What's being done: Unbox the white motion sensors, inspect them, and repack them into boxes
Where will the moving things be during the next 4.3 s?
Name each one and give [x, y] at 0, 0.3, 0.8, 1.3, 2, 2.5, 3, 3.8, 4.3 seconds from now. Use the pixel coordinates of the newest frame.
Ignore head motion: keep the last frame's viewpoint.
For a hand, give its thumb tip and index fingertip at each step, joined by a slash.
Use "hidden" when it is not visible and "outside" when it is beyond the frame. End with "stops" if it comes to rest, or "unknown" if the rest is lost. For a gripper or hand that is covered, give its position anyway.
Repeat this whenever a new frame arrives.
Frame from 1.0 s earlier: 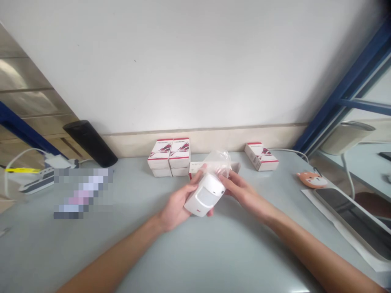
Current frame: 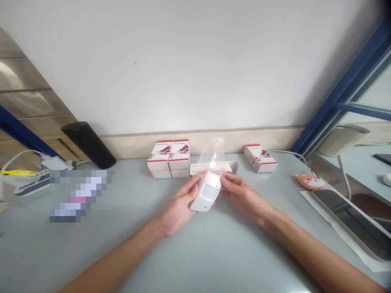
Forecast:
white motion sensor: [206, 192] [210, 192] [214, 189] [212, 191] [213, 190] [212, 188] [214, 190] [198, 178] [196, 175]
clear plastic bag: [211, 157] [214, 154] [215, 163] [208, 166] [213, 177] [212, 183] [214, 187] [200, 179] [198, 177]
left hand: [199, 183]/[207, 173] [201, 186]/[203, 170] [205, 188]/[212, 178] [201, 182]/[200, 196] [206, 194]/[205, 184] [210, 201]/[210, 183] [209, 207]/[211, 185] [198, 177]/[204, 177] [193, 172]/[202, 170]
right hand: [221, 177]/[210, 180] [221, 180]/[209, 173] [221, 187]/[211, 176] [220, 191]/[212, 185] [222, 200]/[217, 195] [221, 207]/[216, 192] [219, 205]/[211, 190] [215, 191]/[209, 187] [214, 185]/[211, 184]

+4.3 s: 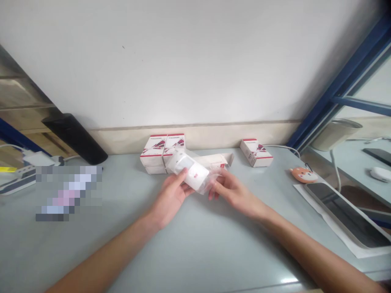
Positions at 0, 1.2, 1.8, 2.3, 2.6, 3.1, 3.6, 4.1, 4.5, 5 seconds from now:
white motion sensor: [191, 171] [188, 172] [202, 172] [204, 182] [205, 183] [202, 177] [196, 183] [199, 201] [240, 148] [253, 140]
clear plastic bag: [193, 173] [190, 172] [204, 172] [204, 182] [203, 184] [202, 177] [197, 183] [199, 201] [240, 146] [254, 138]
red and white cardboard box: [211, 162] [211, 162] [211, 162] [211, 162] [211, 162] [211, 162] [211, 162] [211, 162] [220, 167] [232, 162]
left hand: [188, 167]/[198, 166] [191, 172]/[196, 163] [197, 183]/[188, 160] [199, 183]/[200, 180] [190, 170]/[199, 194] [199, 183]/[198, 176] [182, 166]/[191, 187] [188, 171]/[190, 195] [218, 169]/[220, 161] [229, 147]/[227, 149]
right hand: [210, 180]/[206, 179] [223, 167]/[212, 160] [223, 166]/[223, 171] [224, 169]/[225, 177] [223, 166]/[223, 176] [221, 169]/[221, 176] [216, 186]/[223, 190] [209, 230]/[195, 178] [236, 156]/[247, 141] [243, 162]/[266, 140]

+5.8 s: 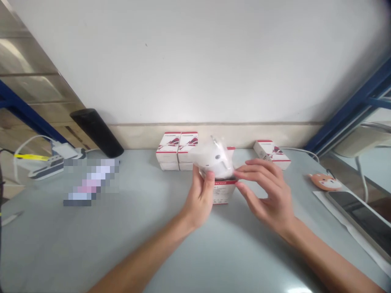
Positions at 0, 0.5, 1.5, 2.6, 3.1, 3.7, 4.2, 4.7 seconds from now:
red and white cardboard box: [220, 187] [222, 178] [227, 186] [219, 166] [168, 134] stops
red and white cardboard box: [272, 154] [272, 154] [272, 154] [272, 154] [272, 154] [270, 156] [236, 155] [222, 176]
left hand: [211, 171]/[211, 153] [219, 179]/[220, 169] [218, 179]/[221, 173] [165, 153]/[159, 152] unknown
right hand: [239, 182]/[237, 175] [243, 184]/[242, 166] [237, 183]/[237, 164] [225, 186]/[233, 164] [160, 153]/[157, 137] [250, 148]/[251, 142] [252, 150]/[241, 151] [243, 166]/[234, 161]

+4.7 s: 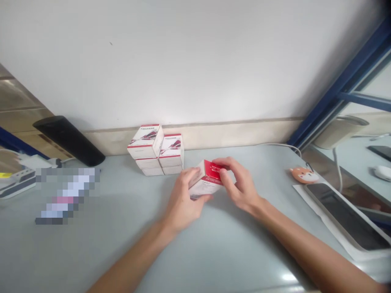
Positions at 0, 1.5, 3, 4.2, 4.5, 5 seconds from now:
white motion sensor: hidden hidden hidden [210, 182] [219, 193] [217, 202]
clear plastic bag: hidden hidden hidden [214, 173] [238, 164] [222, 154]
red and white cardboard box: [206, 179] [196, 185] [193, 181] [204, 172] stops
left hand: [207, 196]/[197, 171] [208, 195]/[211, 184] [208, 188]/[214, 181] [207, 183]/[211, 179] [216, 193]/[223, 187] [216, 200]/[220, 184]
right hand: [221, 172]/[213, 166] [221, 185]/[208, 176] [216, 171]/[215, 171] [229, 161]/[226, 165] [258, 138]/[255, 147] [236, 153]/[239, 153]

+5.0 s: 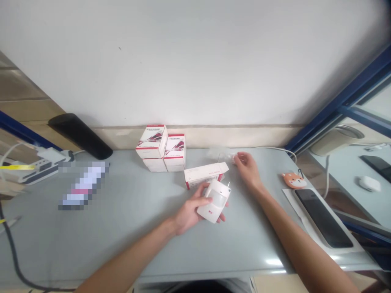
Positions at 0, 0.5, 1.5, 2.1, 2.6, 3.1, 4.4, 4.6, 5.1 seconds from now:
white motion sensor: [214, 201] [212, 196] [212, 199] [212, 200] [211, 200] [209, 197] [206, 196] [205, 193] [202, 190]
left hand: [213, 200]/[217, 185] [205, 187]/[215, 180] [207, 189]/[216, 189] [205, 193]/[218, 186] [204, 192]/[215, 188] [202, 190]/[210, 187] [199, 185]/[213, 184] [197, 182]/[214, 180] [194, 182]/[211, 178]
right hand: [235, 156]/[237, 155] [230, 164]/[224, 165] [276, 139]/[273, 152] [277, 141]/[274, 151] [277, 143]/[278, 153] [267, 146]/[270, 156] [225, 179]/[233, 186] [236, 158]/[230, 165] [231, 160]/[228, 160]

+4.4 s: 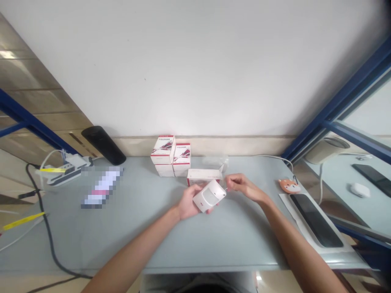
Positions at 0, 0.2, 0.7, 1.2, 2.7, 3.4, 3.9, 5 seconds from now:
white motion sensor: [210, 196] [208, 193] [206, 191] [203, 185] [213, 192] [208, 189] [211, 186] [218, 190]
clear plastic bag: [216, 163] [216, 163] [219, 163] [229, 160] [221, 167] [218, 168] [221, 169] [219, 188]
left hand: [203, 186]/[216, 186] [202, 184]/[216, 182] [199, 183]/[214, 180] [198, 179]/[212, 178] [208, 188]/[213, 181] [208, 185]/[207, 180] [209, 187]/[209, 180] [215, 196]/[219, 189]
right hand: [225, 180]/[233, 188] [235, 163]/[230, 169] [232, 166]/[229, 165] [241, 163]/[244, 157] [238, 171]/[238, 164] [219, 186]/[215, 186] [220, 179]/[216, 172] [222, 203]/[215, 191]

